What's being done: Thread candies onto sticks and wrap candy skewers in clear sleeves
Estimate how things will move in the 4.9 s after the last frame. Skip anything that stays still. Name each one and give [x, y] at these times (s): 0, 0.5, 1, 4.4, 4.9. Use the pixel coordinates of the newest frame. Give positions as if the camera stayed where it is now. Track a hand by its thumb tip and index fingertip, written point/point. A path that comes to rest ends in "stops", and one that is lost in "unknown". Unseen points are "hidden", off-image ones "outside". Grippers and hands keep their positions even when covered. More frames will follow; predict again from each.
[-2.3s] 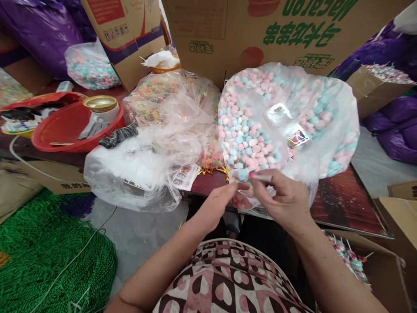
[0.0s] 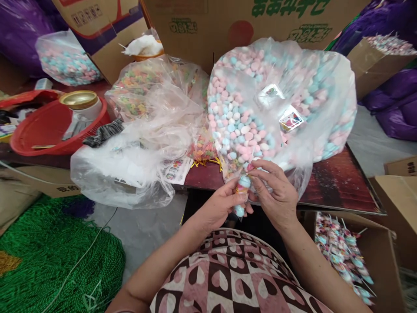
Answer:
right hand: [255, 176]/[250, 173] [262, 173]/[257, 170] [254, 175]/[253, 178] [287, 187]/[278, 180] [290, 185]/[278, 179]

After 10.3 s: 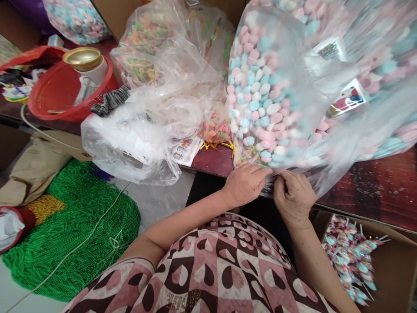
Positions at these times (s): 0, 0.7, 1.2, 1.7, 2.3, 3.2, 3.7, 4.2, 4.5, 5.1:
large clear bag of pink and blue candies: [317, 87] [317, 88] [338, 83] [339, 81] [337, 83] [345, 83] [333, 87] [333, 83] [334, 84] [326, 89]
small bunch of gold twist ties: [219, 145] [219, 145] [219, 145] [219, 145] [219, 145] [215, 147] [227, 150] [236, 152] stops
left hand: [264, 176]/[271, 171] [264, 175]/[270, 169] [263, 170]/[264, 171] [242, 160]/[247, 158] [260, 168]/[260, 154] [226, 168]/[233, 145] [262, 158]/[270, 148] [227, 157]/[233, 147] [228, 162]/[230, 152] [253, 160]/[255, 158]
right hand: [281, 175]/[275, 171] [277, 178]/[270, 173] [280, 177]/[273, 176] [281, 176]/[274, 174] [294, 189]/[286, 188] [280, 176]/[270, 170] [228, 188]/[217, 184] [279, 174]/[268, 167] [279, 177]/[273, 172] [271, 176]/[268, 173]

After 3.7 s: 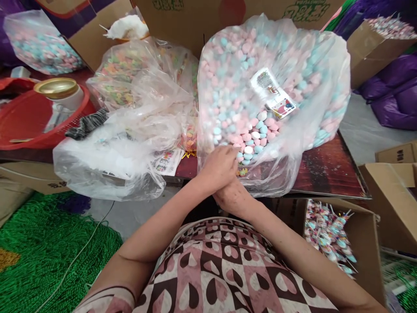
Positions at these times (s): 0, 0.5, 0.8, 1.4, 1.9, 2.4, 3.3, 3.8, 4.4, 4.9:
small bunch of gold twist ties: [204, 156] [214, 157] stops
handful of orange and green gummy candies: [236, 167] [236, 167] [236, 167] [236, 167] [236, 167] [228, 173] [207, 167] [208, 167] [211, 166] [207, 165]
left hand: [234, 159]/[239, 149] [207, 163]/[211, 154] [208, 167]/[210, 158] [229, 162]/[231, 160] [238, 173]/[237, 173] [233, 162]/[238, 168] [214, 159]/[219, 162] [213, 160]/[218, 163] [215, 159]/[223, 160] [212, 159]/[217, 161]
right hand: [211, 190]/[201, 188] [251, 169]/[242, 165] [252, 172]/[247, 169] [246, 173]/[244, 171] [248, 174]/[246, 173] [235, 175]/[232, 173] [223, 151]/[223, 153] [228, 161]/[223, 159] [233, 154]/[227, 153] [230, 163]/[229, 164]

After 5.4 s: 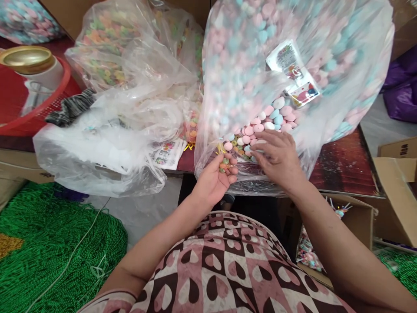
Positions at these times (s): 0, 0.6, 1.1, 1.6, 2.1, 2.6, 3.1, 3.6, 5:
right hand: [251, 151]/[247, 149] [263, 159]/[255, 161] [243, 158]/[240, 150] [242, 155]/[240, 156] [244, 161]/[242, 160] [237, 147]/[236, 148] [249, 153]/[247, 153] [245, 148]/[239, 144] [259, 159]/[255, 156]

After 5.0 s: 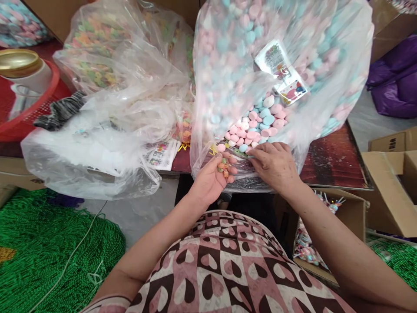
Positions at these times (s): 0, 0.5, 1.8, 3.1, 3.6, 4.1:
right hand: [253, 157]/[249, 154] [263, 158]/[262, 160] [237, 150]/[235, 148] [241, 149]/[239, 153] [253, 144]/[246, 142] [237, 154]/[238, 154]

